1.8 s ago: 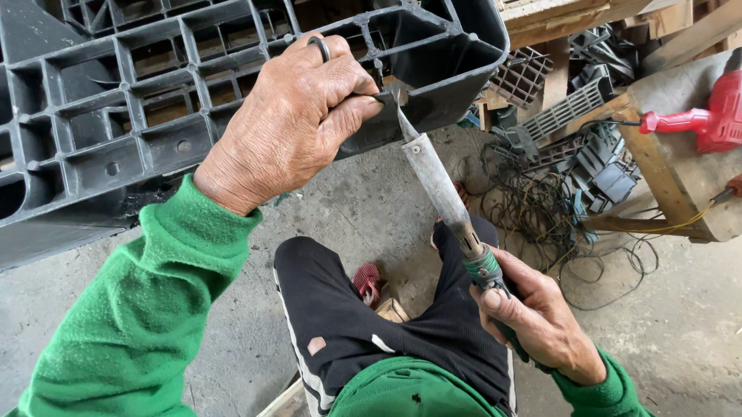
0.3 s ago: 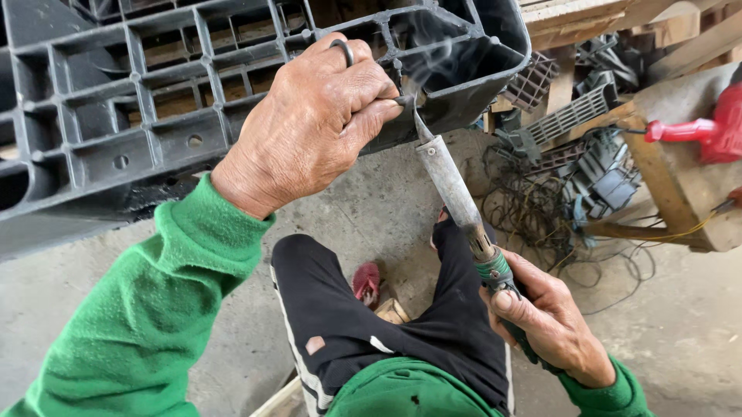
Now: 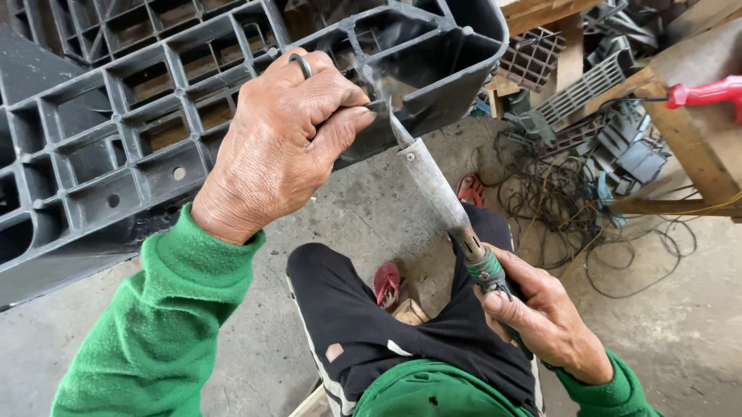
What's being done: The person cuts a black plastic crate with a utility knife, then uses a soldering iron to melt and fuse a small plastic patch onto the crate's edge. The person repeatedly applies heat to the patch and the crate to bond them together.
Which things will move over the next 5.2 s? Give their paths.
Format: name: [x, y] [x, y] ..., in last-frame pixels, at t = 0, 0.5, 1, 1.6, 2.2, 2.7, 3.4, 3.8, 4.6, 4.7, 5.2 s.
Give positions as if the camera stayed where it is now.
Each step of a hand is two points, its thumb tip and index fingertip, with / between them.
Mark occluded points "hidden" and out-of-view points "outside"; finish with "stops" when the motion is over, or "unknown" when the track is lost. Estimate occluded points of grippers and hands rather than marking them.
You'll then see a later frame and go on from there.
soldering iron with green and black handle: [466, 235] [465, 235] [468, 241] [465, 241] [463, 242] [468, 243] [465, 244] [465, 243] [466, 234] [467, 236] [500, 258]
small black plastic patch: [376, 105] [380, 104] [382, 110] [379, 109] [381, 109] [374, 111] [379, 119] [379, 122] [381, 123] [381, 124] [357, 114]
left hand: [366, 118]/[354, 113] [372, 117]/[359, 107] [377, 125]/[365, 111] [375, 126]/[363, 112] [377, 127]/[364, 113] [368, 125]/[356, 116] [375, 134]/[363, 122] [375, 137]/[367, 124] [375, 139]/[370, 122] [373, 140]/[368, 123] [353, 124]/[345, 116]
right hand: [489, 300]/[474, 247] [487, 302]/[471, 253] [486, 302]/[472, 252] [486, 301]/[470, 253] [485, 302]/[467, 256] [488, 304]/[470, 255] [486, 305]/[467, 255] [485, 304]/[469, 255] [487, 300]/[469, 248] [486, 301]/[469, 249] [521, 305]/[507, 258]

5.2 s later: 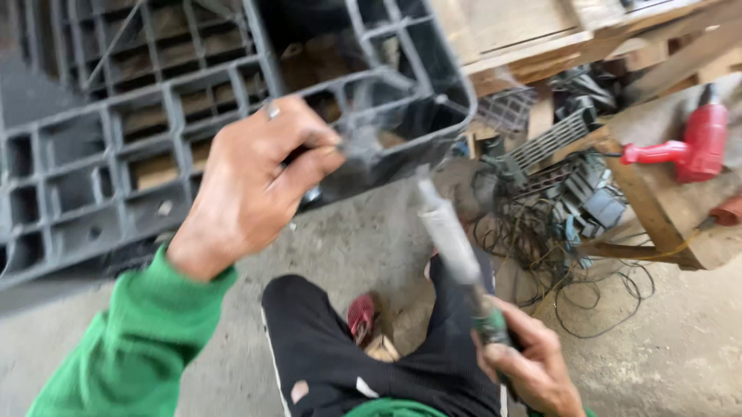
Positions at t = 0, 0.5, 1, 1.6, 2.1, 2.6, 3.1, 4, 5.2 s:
soldering iron with green and black handle: [473, 290] [556, 31] [527, 35] stops
small black plastic patch: [345, 146] [371, 72] outside outside outside outside outside outside outside
left hand: [340, 155]/[334, 147] [360, 75]/[358, 57] outside outside outside outside outside outside outside
right hand: [490, 337]/[481, 290] outside outside outside outside outside outside outside outside

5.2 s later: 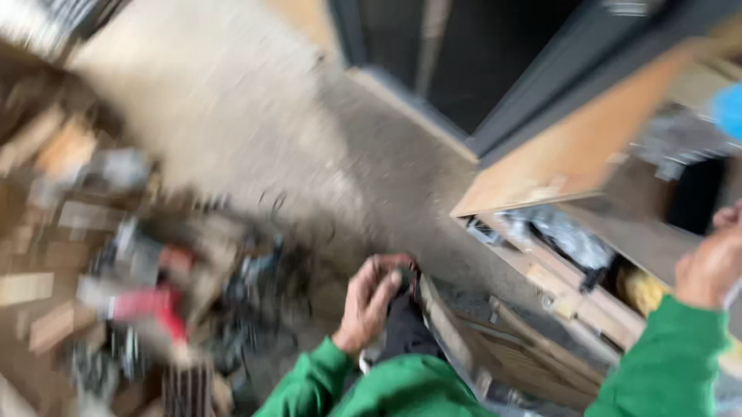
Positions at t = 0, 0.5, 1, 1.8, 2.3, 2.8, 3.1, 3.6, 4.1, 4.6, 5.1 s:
soldering iron with green and black handle: hidden [120, 391] [120, 391] outside [244, 399] [313, 399] [329, 398] [362, 359] [332, 391] [315, 387] [310, 395]
small black plastic patch: [405, 278] [312, 291] outside outside outside outside outside outside outside outside outside
left hand: [396, 274]/[405, 264] [311, 310]/[312, 300] outside outside outside outside outside outside outside outside outside
right hand: [726, 196]/[727, 183] [346, 289]/[323, 292] outside outside [289, 410]/[275, 413] [341, 388]/[334, 386] [349, 390]/[333, 390] [372, 361]/[357, 362] [338, 381]/[332, 383] [318, 375]/[315, 379] [313, 378]/[313, 384]

